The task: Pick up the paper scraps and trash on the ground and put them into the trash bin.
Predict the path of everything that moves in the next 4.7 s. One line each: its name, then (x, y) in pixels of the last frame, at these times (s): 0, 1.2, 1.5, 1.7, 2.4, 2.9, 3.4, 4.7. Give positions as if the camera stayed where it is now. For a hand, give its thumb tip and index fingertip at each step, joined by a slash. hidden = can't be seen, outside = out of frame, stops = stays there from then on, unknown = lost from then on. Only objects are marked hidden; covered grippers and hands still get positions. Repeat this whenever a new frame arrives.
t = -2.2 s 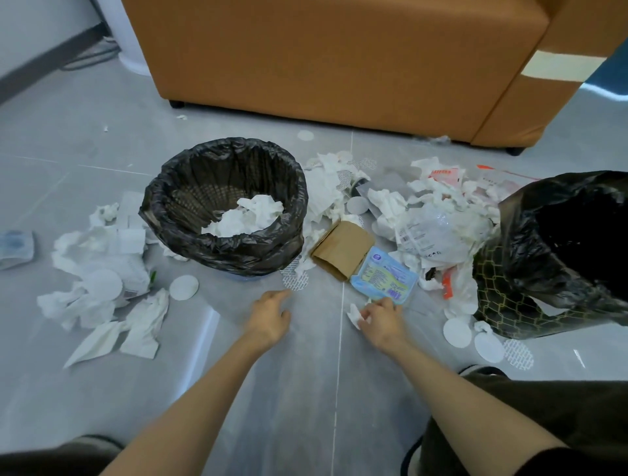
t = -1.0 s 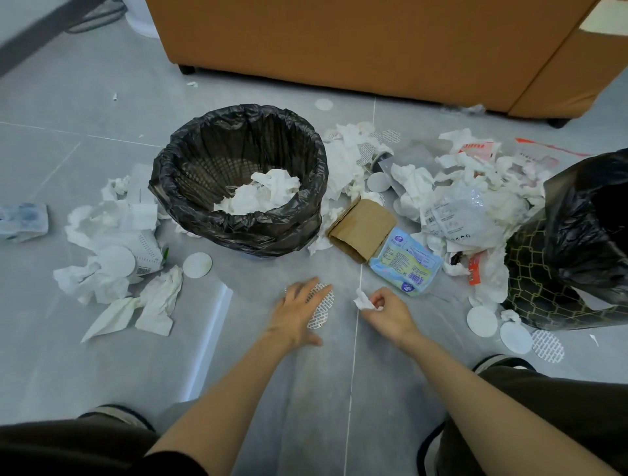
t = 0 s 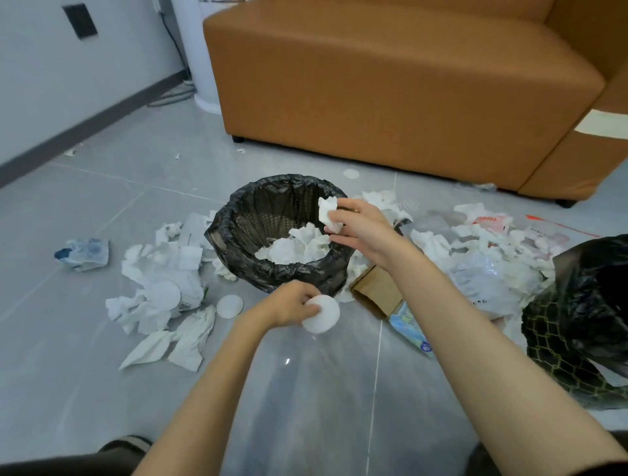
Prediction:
brown cardboard piece: (377, 291) (386, 276) (404, 266) (415, 248) (485, 224) outside hidden hidden
left hand: (317, 307)/(321, 304) (337, 267)/(339, 230) (369, 255)/(373, 225) (393, 247)/(385, 218) (468, 224)/(455, 206) (519, 219)/(505, 191) (477, 239)/(466, 219) (389, 297)/(387, 285)
right hand: (329, 214)/(330, 207) (389, 309)/(393, 300) (420, 283)/(419, 260) (449, 271)/(432, 255) (512, 245)/(521, 235) outside (601, 274)/(615, 255) (431, 351)/(427, 354)

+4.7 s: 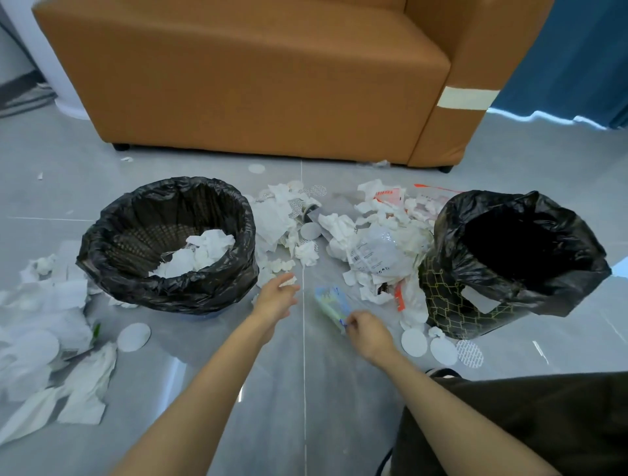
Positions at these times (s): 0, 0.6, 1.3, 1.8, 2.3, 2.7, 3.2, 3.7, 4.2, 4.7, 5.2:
blue wipes packet: (334, 307) (512, 167) hidden hidden hidden hidden hidden hidden hidden hidden hidden
bunch of round white pads: (443, 349) (443, 349) (443, 349) (443, 349) (435, 337) (335, 347) (268, 377) (179, 408) (159, 400) (139, 386) (63, 254)
long white tissue: (29, 414) (29, 414) (29, 414) (29, 414) (29, 414) (29, 414) (29, 414) (29, 414) (120, 382) (147, 336) (65, 247)
left hand: (295, 285)/(295, 273) (341, 220)/(336, 202) (337, 242)/(333, 229) (335, 270)/(335, 259) (332, 287)/(334, 278) (290, 315)/(290, 306) (205, 353)/(208, 341) (99, 380)/(77, 364) (111, 392)/(106, 380) (121, 340)/(125, 335) (23, 257)/(20, 245)
right hand: (348, 325)/(346, 329) (529, 199)/(526, 198) (397, 258)/(395, 259) (414, 341)/(441, 331) (406, 338)/(445, 338) (329, 365)/(335, 331) (269, 392)/(281, 348) (195, 410)/(200, 382) (183, 402)/(182, 375) (162, 387)/(163, 373) (110, 258)/(115, 245)

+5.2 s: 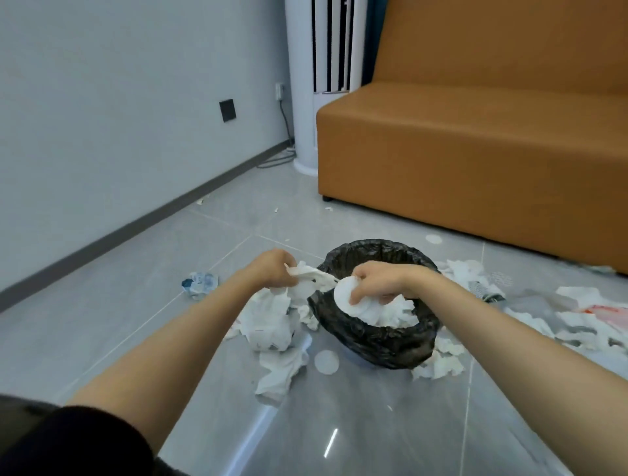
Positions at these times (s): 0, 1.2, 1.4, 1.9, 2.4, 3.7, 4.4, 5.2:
wide crumpled white tissue: (281, 371) (281, 371) (291, 362) (290, 388) (298, 435) (305, 406) (398, 295) hidden
round white pad with tissue scrap: (327, 362) (327, 362) (327, 362) (327, 362) (327, 362) (350, 408) (441, 377) (428, 412)
left hand: (298, 278)/(295, 268) (289, 332)/(288, 323) (298, 358)/(291, 345) (283, 402)/(287, 372) (282, 421)/(287, 402) (296, 401)/(297, 385) (395, 289)/(396, 279) (402, 331)/(410, 311)
right hand: (350, 299)/(358, 292) (377, 319)/(362, 305) (382, 310)/(364, 290) (374, 322)/(354, 298) (393, 336)/(374, 306) (343, 415)/(354, 383) (438, 376)/(455, 357) (428, 405)/(428, 397)

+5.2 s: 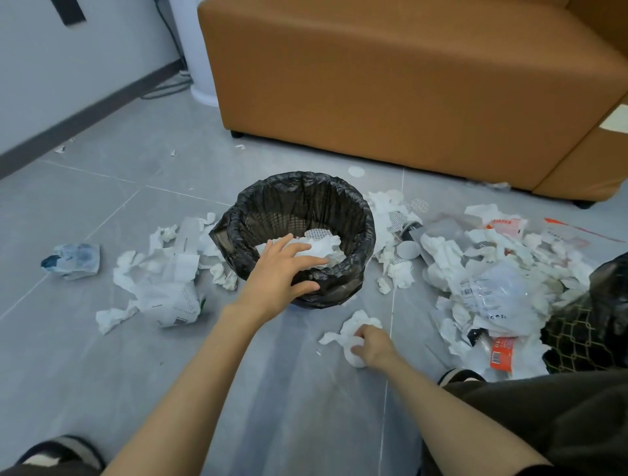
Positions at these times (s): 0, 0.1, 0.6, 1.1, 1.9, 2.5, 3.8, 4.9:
round white pad with tissue scrap: (355, 348) (361, 330) (380, 204) hidden hidden hidden hidden hidden
mesh bin with black liner: (297, 238) (297, 238) (290, 250) (291, 251) (331, 229) stops
curled white label paper with QR code: (173, 303) (173, 303) (173, 303) (173, 303) (173, 303) (190, 306) (269, 205) (486, 166)
left hand: (318, 281)/(326, 256) (311, 278)/(317, 261) (276, 283)/(290, 273) (268, 285)/(256, 251) (207, 288)/(194, 266) (194, 331)/(181, 286) (218, 170)/(219, 166) (478, 169)/(471, 172)
right hand: (354, 343)/(354, 335) (363, 327)/(363, 323) (384, 202)/(382, 204) (317, 237)/(319, 219) (259, 261)/(249, 244) (239, 303)/(227, 287) (251, 230)/(273, 207) (494, 182)/(498, 169)

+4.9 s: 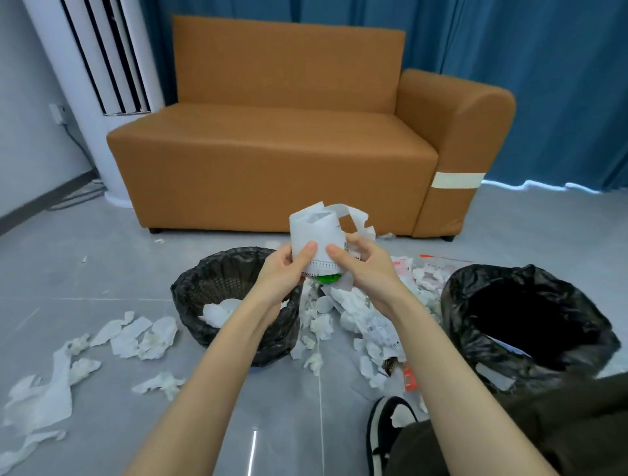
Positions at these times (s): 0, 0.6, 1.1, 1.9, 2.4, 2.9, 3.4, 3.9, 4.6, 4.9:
mesh bin with black liner: (238, 304) (238, 304) (238, 304) (238, 304) (238, 304) (238, 304) (238, 304) (238, 304) (247, 302) (218, 297)
curled white label paper with QR code: (320, 239) (514, 274) (499, 321) (499, 321) hidden hidden hidden hidden hidden hidden
crumpled white tissue wad: (196, 405) (196, 405) (196, 405) (196, 405) (196, 405) (193, 411) (177, 390) (197, 267) hidden hidden
twisted white tissue scrap: (160, 384) (160, 384) (160, 384) (160, 384) (160, 384) (166, 384) (168, 405) (156, 265) hidden hidden
left hand: (316, 242)/(320, 242) (396, 261)/(395, 248) (377, 269)/(379, 260) (204, 312)/(201, 303) (146, 405)/(149, 392) (159, 401)/(159, 373) (161, 404)/(164, 396) (152, 266)/(150, 255) (169, 316)/(172, 293) (133, 352)/(133, 331)
right hand: (329, 248)/(336, 238) (501, 280)/(528, 273) (509, 301)/(511, 293) (262, 326)/(255, 319) (197, 411)/(195, 392) (195, 422)/(187, 422) (172, 391)/(167, 390) (192, 266)/(184, 260) (234, 336)/(227, 330) (221, 326)/(204, 327)

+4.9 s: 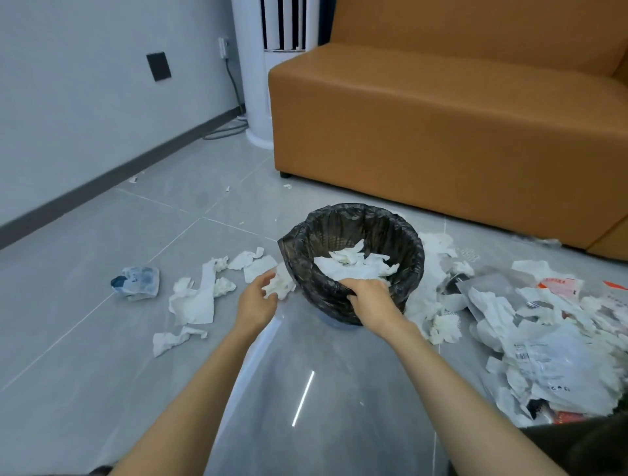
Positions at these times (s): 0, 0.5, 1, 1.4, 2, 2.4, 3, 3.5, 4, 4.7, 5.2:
torn white tissue bunch: (191, 301) (191, 301) (191, 301) (192, 298) (214, 281) (248, 211) (334, 244) hidden hidden hidden hidden
crumpled white tissue clump: (281, 283) (281, 283) (281, 283) (276, 284) (251, 300) (294, 230) (359, 258) hidden hidden hidden hidden
thin ragged white tissue: (177, 340) (177, 340) (177, 340) (177, 340) (177, 340) (177, 340) (177, 340) (177, 340) (183, 340) (209, 324) (289, 218)
folded white tissue strip: hidden hidden hidden hidden hidden (257, 342) (257, 342) (257, 342) (249, 348) (249, 320) (334, 227)
left hand: (273, 293)/(274, 272) (225, 320)/(215, 300) (220, 318)/(206, 292) (212, 310)/(198, 295) (204, 287)/(211, 290) (243, 214)/(243, 227) (330, 230)/(338, 210) (218, 284)/(222, 271) (188, 344)/(178, 328) (206, 326)/(210, 321) (282, 216)/(286, 210)
right hand: (357, 296)/(338, 290) (276, 291)/(266, 279) (270, 307)/(267, 285) (270, 304)/(267, 288) (253, 300)/(256, 301) (292, 233)/(297, 237) (371, 234)/(373, 213) (276, 294)/(268, 292) (259, 370)/(247, 348) (245, 324)/(245, 319) (332, 233)/(333, 226)

